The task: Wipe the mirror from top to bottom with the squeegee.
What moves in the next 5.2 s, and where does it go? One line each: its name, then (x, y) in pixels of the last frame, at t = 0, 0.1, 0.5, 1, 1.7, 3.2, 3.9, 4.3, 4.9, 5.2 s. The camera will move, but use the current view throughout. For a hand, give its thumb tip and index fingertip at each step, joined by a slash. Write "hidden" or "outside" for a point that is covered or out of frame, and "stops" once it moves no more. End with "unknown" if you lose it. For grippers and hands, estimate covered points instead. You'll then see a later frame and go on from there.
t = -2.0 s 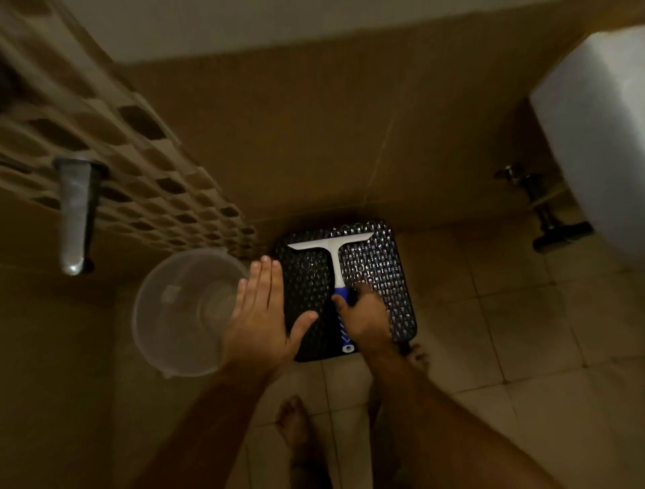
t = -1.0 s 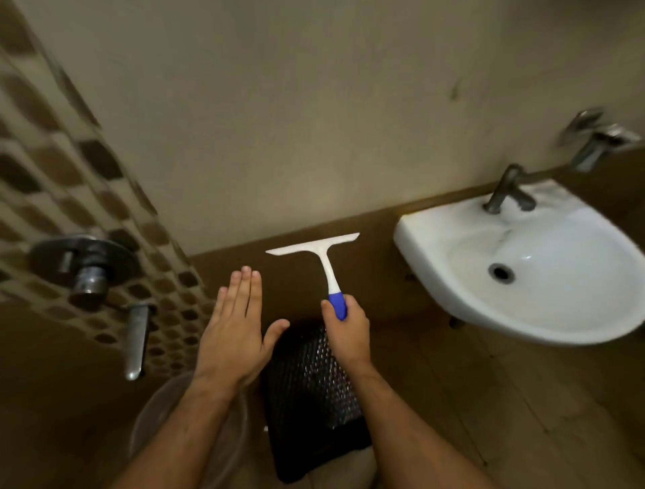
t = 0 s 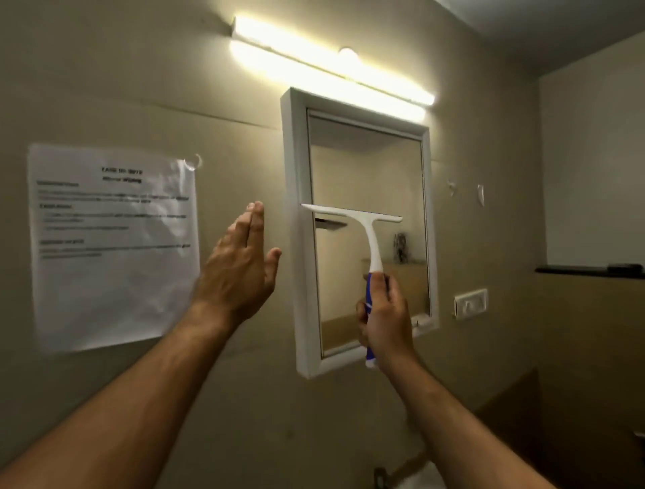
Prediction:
white squeegee with blue handle: (376, 260) (385, 227) (390, 168) (373, 176) (375, 170) (378, 226) (382, 219) (376, 187) (378, 192) (377, 178)
left hand: (279, 247)/(258, 204) (291, 215)/(270, 174) (313, 159)/(292, 128) (306, 170)/(291, 141) (301, 173)/(285, 148) (299, 174)/(285, 150) (301, 173)/(289, 157) (300, 173)/(291, 171) (300, 171)/(299, 188) (301, 171)/(299, 190)
right hand: (376, 272)/(361, 281) (387, 238)/(371, 246) (396, 174)/(378, 184) (376, 182)/(362, 191) (379, 175)/(365, 184) (379, 230)/(368, 246) (381, 224)/(370, 239) (376, 191)/(363, 207) (375, 199)/(365, 214) (377, 183)/(363, 195)

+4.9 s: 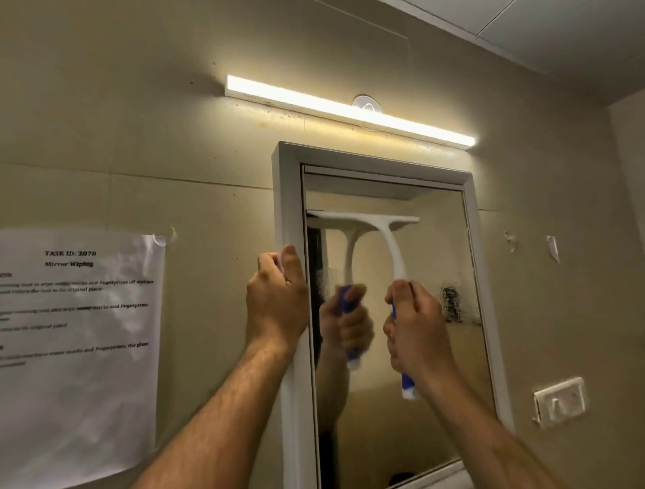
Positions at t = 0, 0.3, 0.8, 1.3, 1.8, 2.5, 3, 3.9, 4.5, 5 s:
white squeegee with blue handle: (399, 270) (396, 250) (402, 297) (403, 304) (411, 323) (418, 365) (412, 343) (395, 237) (398, 235) (418, 333)
left hand: (286, 244)/(291, 263) (288, 245)/(292, 266) (292, 250)/(292, 293) (289, 250)/(296, 302) (272, 257)/(298, 298) (270, 260)/(295, 296) (270, 266)/(294, 304) (270, 265)/(293, 305) (269, 266)/(295, 304) (270, 267)/(297, 299)
right hand: (396, 278)/(383, 300) (397, 257)/(378, 274) (409, 306)/(387, 339) (411, 315)/(389, 348) (420, 333)/(395, 367) (427, 379)/(403, 418) (422, 355)/(396, 389) (405, 245)/(379, 275) (408, 242)/(384, 275) (429, 342)/(400, 376)

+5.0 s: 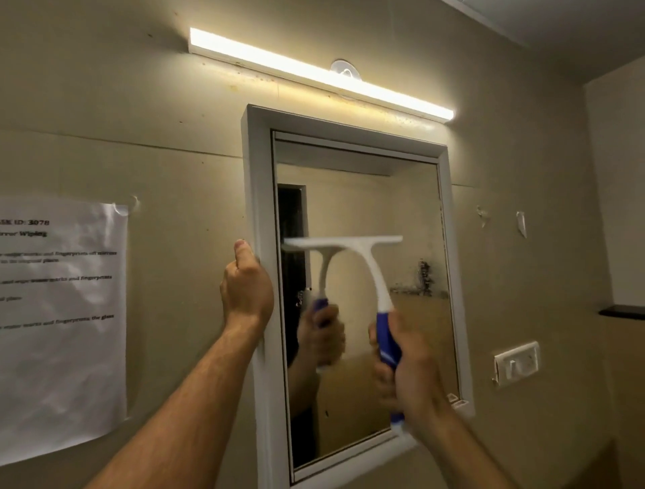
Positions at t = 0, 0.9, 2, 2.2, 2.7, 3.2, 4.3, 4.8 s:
white squeegee with blue handle: (384, 300) (380, 335) (386, 392) (396, 468) (391, 476) (389, 427) (367, 219) (360, 203)
left hand: (238, 237)/(267, 269) (236, 240)/(266, 270) (238, 307)/(262, 340) (239, 308)/(261, 341) (239, 307)/(266, 337) (240, 308)/(265, 333) (237, 307)/(265, 331) (241, 308)/(267, 325)
right hand: (393, 308)/(367, 341) (393, 353)/(363, 377) (399, 412)/(371, 442) outside outside (401, 449)/(374, 481) (377, 233)/(355, 259) (369, 219)/(345, 244)

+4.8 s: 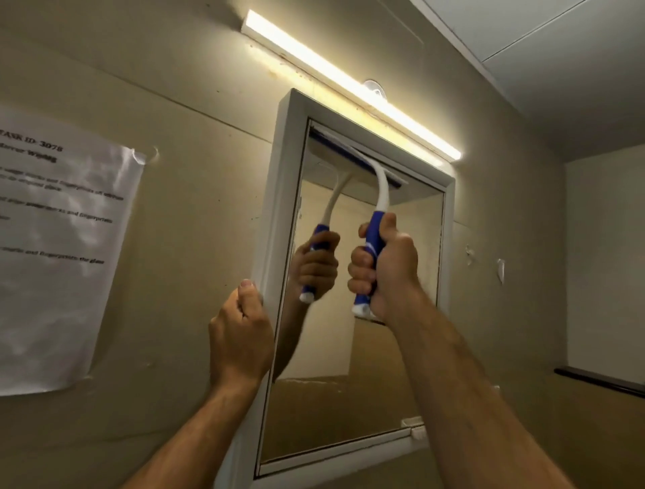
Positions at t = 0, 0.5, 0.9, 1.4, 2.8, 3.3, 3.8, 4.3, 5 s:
white squeegee with blue handle: (383, 202) (383, 206) (380, 207) (369, 357) (359, 467) (356, 488) (362, 467) (365, 434) (364, 435)
left hand: (244, 280)/(268, 302) (242, 280)/(259, 299) (241, 280)/(262, 308) (242, 278)/(263, 311) (238, 303)/(262, 326) (239, 301)/(264, 330) (240, 304)/(265, 329) (237, 300)/(258, 332) (238, 304)/(263, 330)
right hand: (387, 219)/(360, 237) (390, 220)/(362, 243) (388, 221)/(360, 243) (376, 371)/(342, 401) outside outside outside (371, 457)/(344, 488) (368, 454)/(341, 488)

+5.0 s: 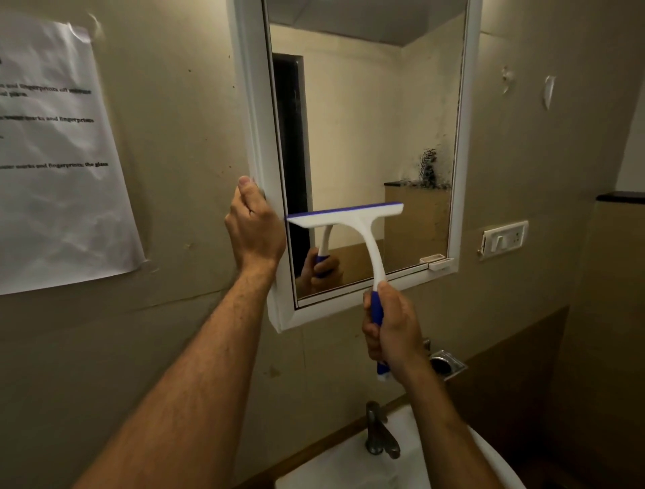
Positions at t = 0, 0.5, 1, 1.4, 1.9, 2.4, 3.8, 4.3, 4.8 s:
white squeegee with blue handle: (378, 269) (384, 269) (391, 316) (391, 336) (374, 287) (380, 256) (430, 78) (424, 100) (415, 141)
left hand: (239, 179)/(269, 198) (239, 183)/(266, 199) (238, 181)/(271, 191) (241, 179)/(267, 184) (240, 181)/(267, 200) (241, 175)/(269, 192) (360, 126)/(376, 141) (369, 132)/(379, 151) (237, 22)/(251, 61)
right hand: (382, 282)/(362, 307) (388, 281)/(366, 305) (392, 326)/(378, 354) (393, 345)/(378, 373) (376, 298)/(358, 325) (383, 267)/(363, 293) (434, 87)/(415, 111) (426, 109)/(407, 133) (417, 152)/(400, 175)

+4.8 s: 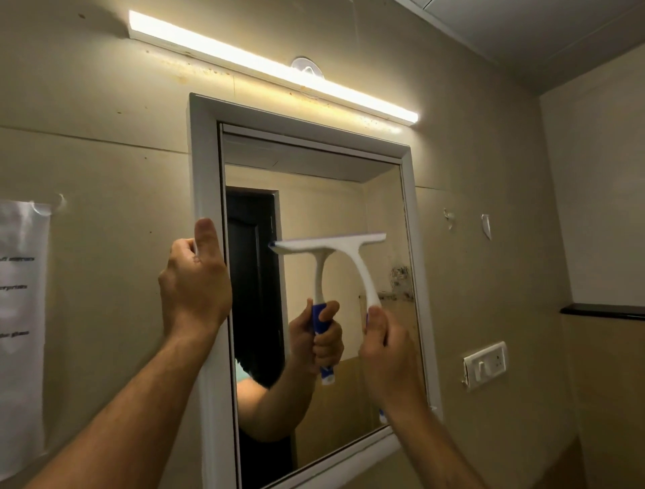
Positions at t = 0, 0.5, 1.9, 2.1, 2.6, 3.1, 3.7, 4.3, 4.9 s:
white squeegee with blue handle: (370, 293) (378, 317) (400, 436) (398, 408) (401, 420) (406, 453) (408, 461) (412, 460) (407, 435)
left hand: (188, 209)/(204, 232) (200, 220)/(208, 247) (200, 268)/(214, 301) (204, 302)/(210, 325) (198, 302)/(207, 324) (200, 303)/(208, 335) (203, 304)/(212, 344) stops
right hand: (373, 305)/(359, 327) (381, 327)/(367, 350) (399, 454)/(389, 477) (401, 429)/(386, 444) (401, 437)/(386, 454) (409, 474)/outside (415, 482)/outside (415, 479)/outside (414, 455)/(399, 484)

